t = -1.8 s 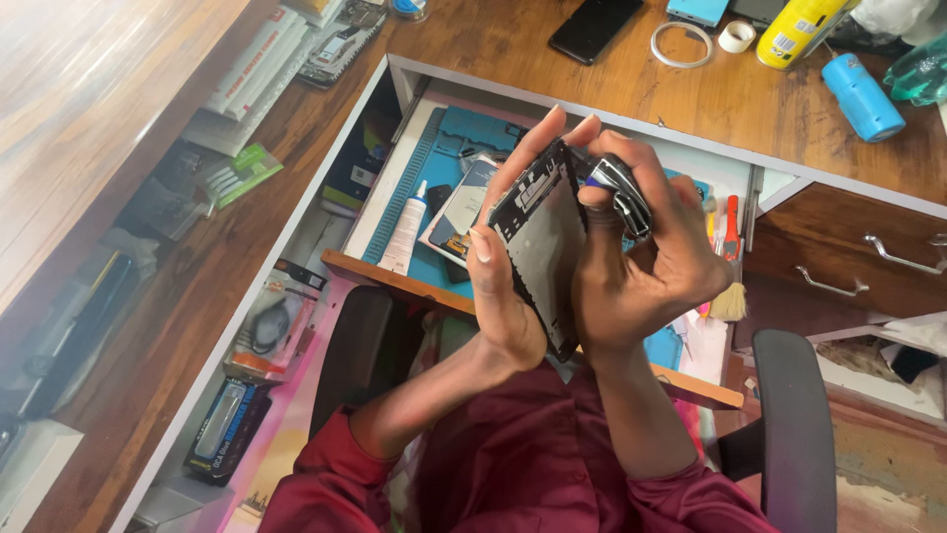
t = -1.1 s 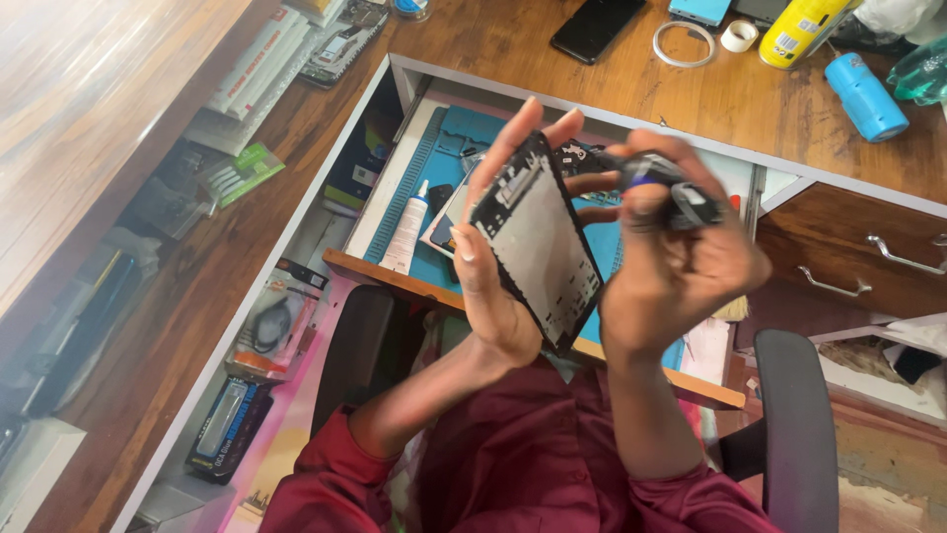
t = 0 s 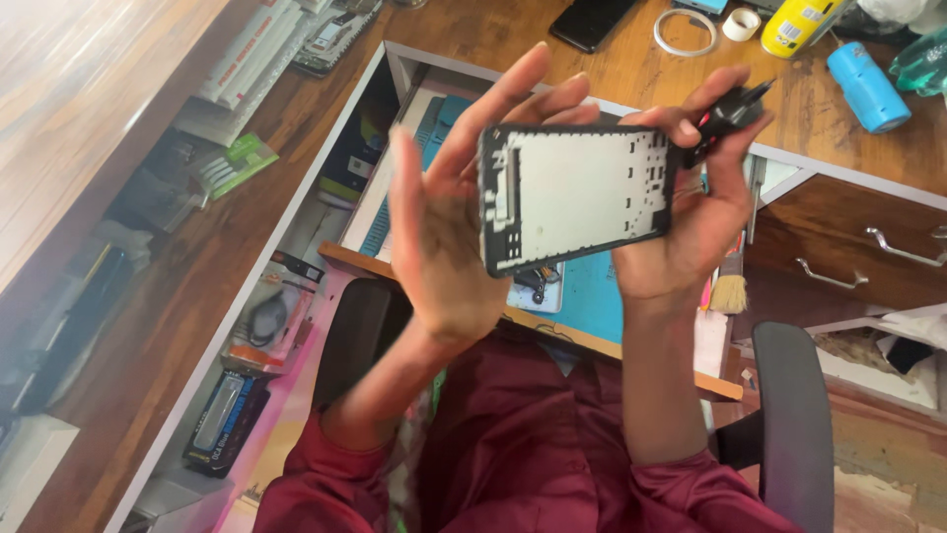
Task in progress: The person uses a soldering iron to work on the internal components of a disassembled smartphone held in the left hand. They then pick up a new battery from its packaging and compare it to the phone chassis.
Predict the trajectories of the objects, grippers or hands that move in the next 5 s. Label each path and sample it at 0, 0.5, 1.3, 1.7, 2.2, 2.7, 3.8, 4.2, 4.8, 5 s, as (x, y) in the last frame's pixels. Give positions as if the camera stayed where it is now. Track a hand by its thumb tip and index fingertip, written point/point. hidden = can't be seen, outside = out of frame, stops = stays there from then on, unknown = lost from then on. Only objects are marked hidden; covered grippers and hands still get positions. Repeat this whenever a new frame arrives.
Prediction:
black and silver phone chassis: (577, 197) (563, 217) (519, 185) (506, 179) stops
black pen-shaped electric tool: (725, 118) (734, 113) (625, 217) (513, 237) (503, 239) (504, 242) (503, 243) (507, 239) (518, 229) (513, 232)
left hand: (400, 136)/(527, 79) (507, 132)/(613, 88) (464, 129)/(539, 65) (452, 136)/(509, 75) (445, 141)/(504, 74) (448, 145)/(509, 67) (446, 150)/(510, 67) (447, 167)/(506, 90) (449, 152)/(511, 76) (451, 155)/(511, 77)
right hand: (763, 124)/(731, 94) (796, 111)/(743, 82) (577, 218)/(615, 140) (464, 239)/(485, 191) (461, 232)/(477, 194) (462, 238)/(478, 198) (468, 234)/(478, 194) (468, 233)/(483, 192) (486, 219)/(497, 186) (475, 222)/(488, 183)

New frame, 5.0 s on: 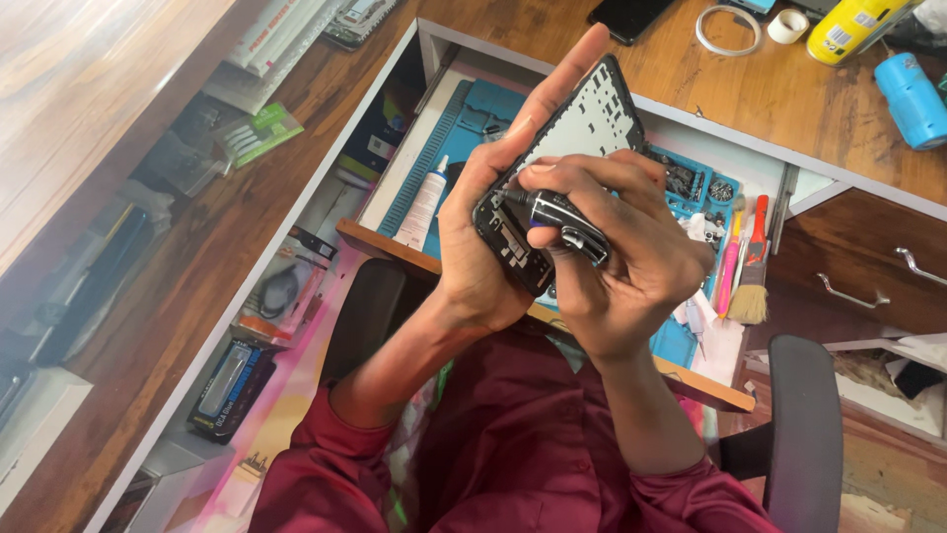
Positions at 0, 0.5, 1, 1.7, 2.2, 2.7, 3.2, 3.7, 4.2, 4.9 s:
black pen-shaped electric tool: (565, 224) (571, 210) (580, 205) (578, 214) (587, 203) (596, 195) (596, 194) (600, 195) (611, 188) (613, 193)
left hand: (508, 137)/(574, 61) (508, 130)/(573, 58) (511, 130)/(582, 59) (510, 130)/(582, 69) (511, 129)/(588, 63) (512, 132)/(588, 65) (513, 132)/(583, 79) (514, 134)/(586, 81) (517, 134)/(591, 78) (519, 135)/(596, 75)
right hand: (526, 210)/(544, 170) (531, 206)/(552, 163) (549, 195)/(560, 164) (541, 211)/(563, 169) (560, 192)/(569, 155) (558, 183)/(582, 146) (559, 178)/(577, 154) (560, 177)/(581, 145) (569, 172)/(597, 138) (574, 178)/(592, 151)

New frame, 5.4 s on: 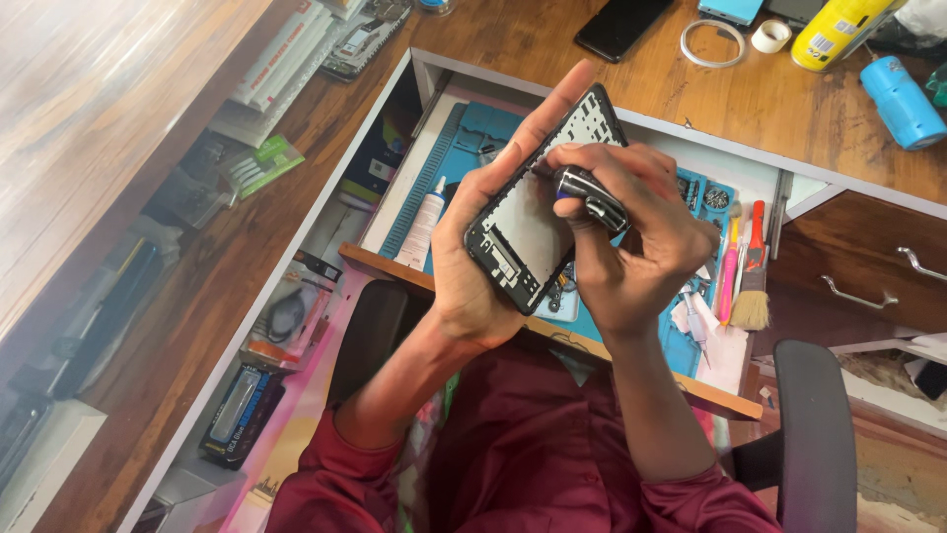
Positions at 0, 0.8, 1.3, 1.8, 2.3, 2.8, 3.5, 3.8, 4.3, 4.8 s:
black and silver phone chassis: (543, 197) (540, 223) (546, 265) (556, 269) (560, 274) stops
black pen-shaped electric tool: (590, 198) (881, 35) (594, 243) (581, 256) stops
left hand: (494, 161)/(567, 92) (484, 161)/(576, 139) (523, 214)/(581, 199) (540, 220)/(580, 198) (544, 223)/(584, 205) (542, 227)/(580, 205) stops
right hand: (546, 184)/(570, 150) (833, 34)/(825, 57) (577, 247)/(573, 222) (577, 261)/(565, 239) (571, 257)/(566, 237) (571, 258)/(566, 238) (568, 260)/(566, 240) (574, 256)/(569, 238) stops

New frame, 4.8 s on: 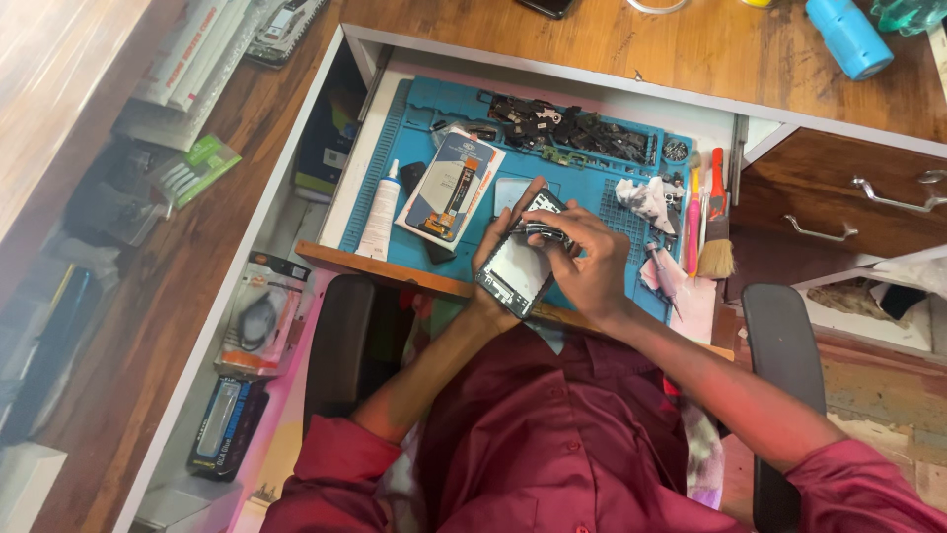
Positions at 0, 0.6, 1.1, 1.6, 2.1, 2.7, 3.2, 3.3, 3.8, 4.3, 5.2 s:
black pen-shaped electric tool: (547, 232) (548, 232) (551, 230) (558, 226) (560, 225) (563, 219) (561, 222) (563, 219) stops
right hand: (538, 235)/(529, 214) (537, 232)/(530, 213) (545, 230)/(532, 207) (544, 226)/(537, 205) (549, 226)/(542, 203) (550, 220)/(546, 197) (550, 222)/(546, 199) (553, 219)/(547, 196) (554, 218)/(550, 195) stops

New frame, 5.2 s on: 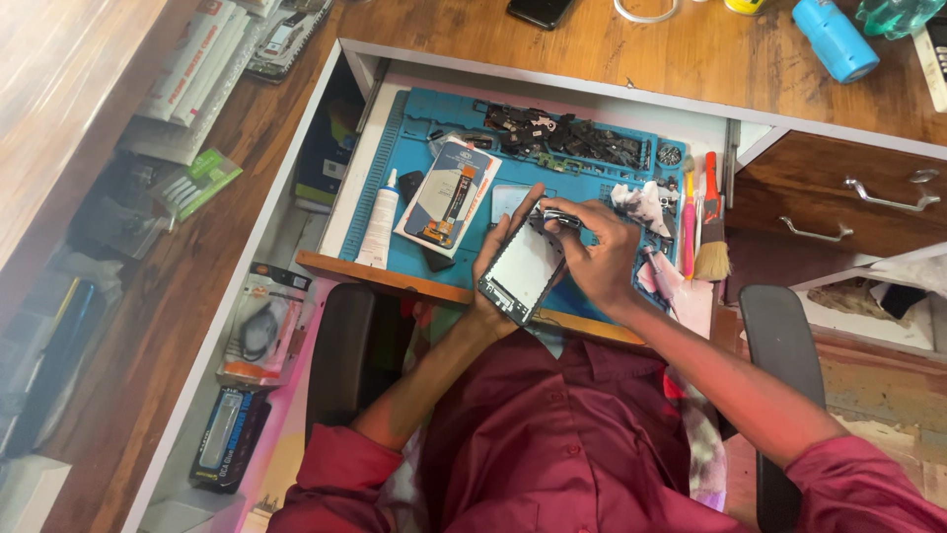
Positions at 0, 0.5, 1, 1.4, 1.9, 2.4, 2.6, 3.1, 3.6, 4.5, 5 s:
right hand: (550, 220)/(548, 199) (552, 220)/(548, 197) (554, 220)/(549, 197) (554, 217)/(551, 196) (559, 216)/(554, 193) (562, 214)/(559, 190) (559, 213)/(560, 189) (561, 215)/(558, 191) (560, 215)/(559, 193) (560, 212)/(562, 190) (564, 209)/(565, 185)

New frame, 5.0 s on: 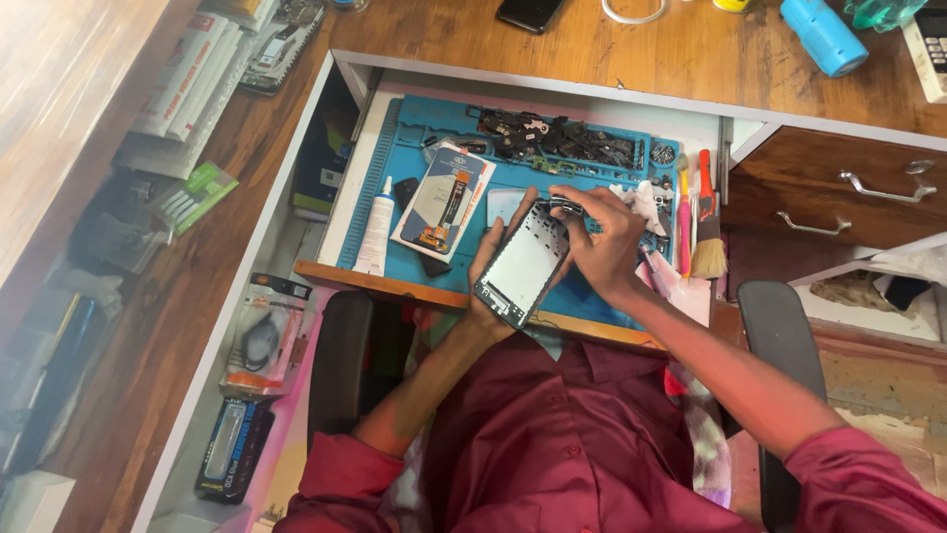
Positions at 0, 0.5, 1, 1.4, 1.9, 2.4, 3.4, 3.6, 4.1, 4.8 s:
black and silver phone chassis: (524, 262) (519, 264) (524, 280) (529, 288) stops
black pen-shaped electric tool: (567, 206) (595, 194) (595, 201) (581, 218) (576, 225) (577, 229) (576, 235) (579, 231) stops
left hand: (495, 220)/(534, 191) (489, 220)/(525, 186) (493, 227)/(544, 198) (507, 234)/(555, 230) (508, 241)/(556, 227) (508, 240)/(555, 228) (509, 240)/(557, 222) stops
right hand: (556, 209)/(555, 185) (572, 190)/(574, 171) (573, 203)/(578, 176) (583, 217)/(566, 190) (592, 225)/(566, 193) (589, 227)/(564, 195) (586, 229)/(563, 202) (591, 226)/(565, 197) stops

